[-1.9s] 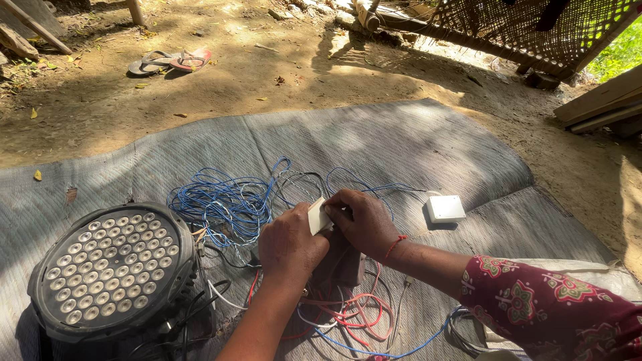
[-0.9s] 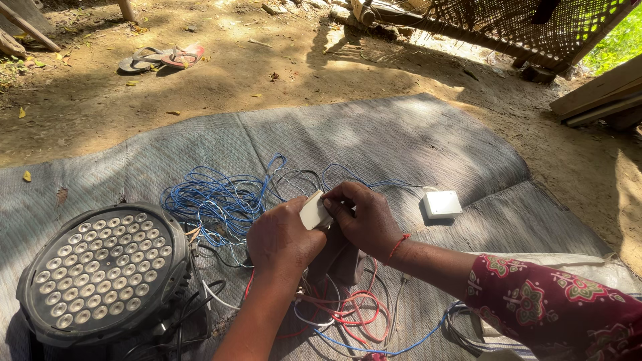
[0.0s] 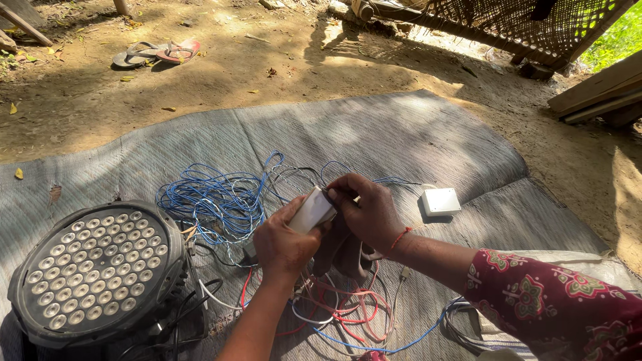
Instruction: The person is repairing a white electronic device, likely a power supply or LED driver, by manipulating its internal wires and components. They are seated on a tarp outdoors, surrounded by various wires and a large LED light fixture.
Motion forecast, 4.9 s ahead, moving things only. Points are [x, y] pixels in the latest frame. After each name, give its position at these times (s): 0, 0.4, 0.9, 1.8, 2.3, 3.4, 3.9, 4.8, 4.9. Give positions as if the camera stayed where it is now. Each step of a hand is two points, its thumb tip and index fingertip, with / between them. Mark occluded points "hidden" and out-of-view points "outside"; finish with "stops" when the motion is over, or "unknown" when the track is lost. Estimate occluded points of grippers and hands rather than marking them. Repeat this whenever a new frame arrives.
white plastic electronic device: [311, 212] [305, 220] [309, 225] [307, 231] stops
dark brown cloth: [341, 251] [348, 253] [343, 263] stops
left hand: [323, 225]/[305, 195] [320, 232]/[296, 204] [327, 237]/[303, 206] [320, 239]/[310, 219] [320, 239]/[311, 219] [319, 243]/[310, 218] [318, 242]/[310, 216] [318, 239]/[314, 218] [317, 241]/[314, 220]
right hand: [330, 193]/[332, 188] [341, 191]/[340, 188] [325, 217]/[326, 212] [317, 222]/[317, 217] [317, 220]/[317, 216] [321, 222]/[319, 219] [320, 221]/[316, 221] [317, 228]/[311, 224] [320, 230]/[317, 223]

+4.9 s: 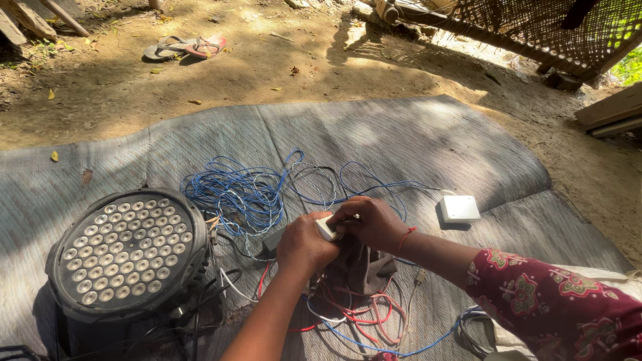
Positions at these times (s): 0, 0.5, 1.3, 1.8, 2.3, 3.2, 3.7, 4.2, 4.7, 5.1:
dark brown cloth: [362, 267] [363, 263] [358, 273] [357, 272] [358, 269] [359, 273] [362, 268] [361, 270] [357, 275] [354, 277]
right hand: [340, 228]/[337, 221] [338, 221]/[337, 214] [333, 226]/[328, 223] [328, 221]/[324, 215] [328, 220]/[323, 218] [335, 226]/[333, 225] [332, 219]/[327, 213] [337, 219]/[328, 215] [339, 224]/[334, 220] [337, 227]/[332, 222]

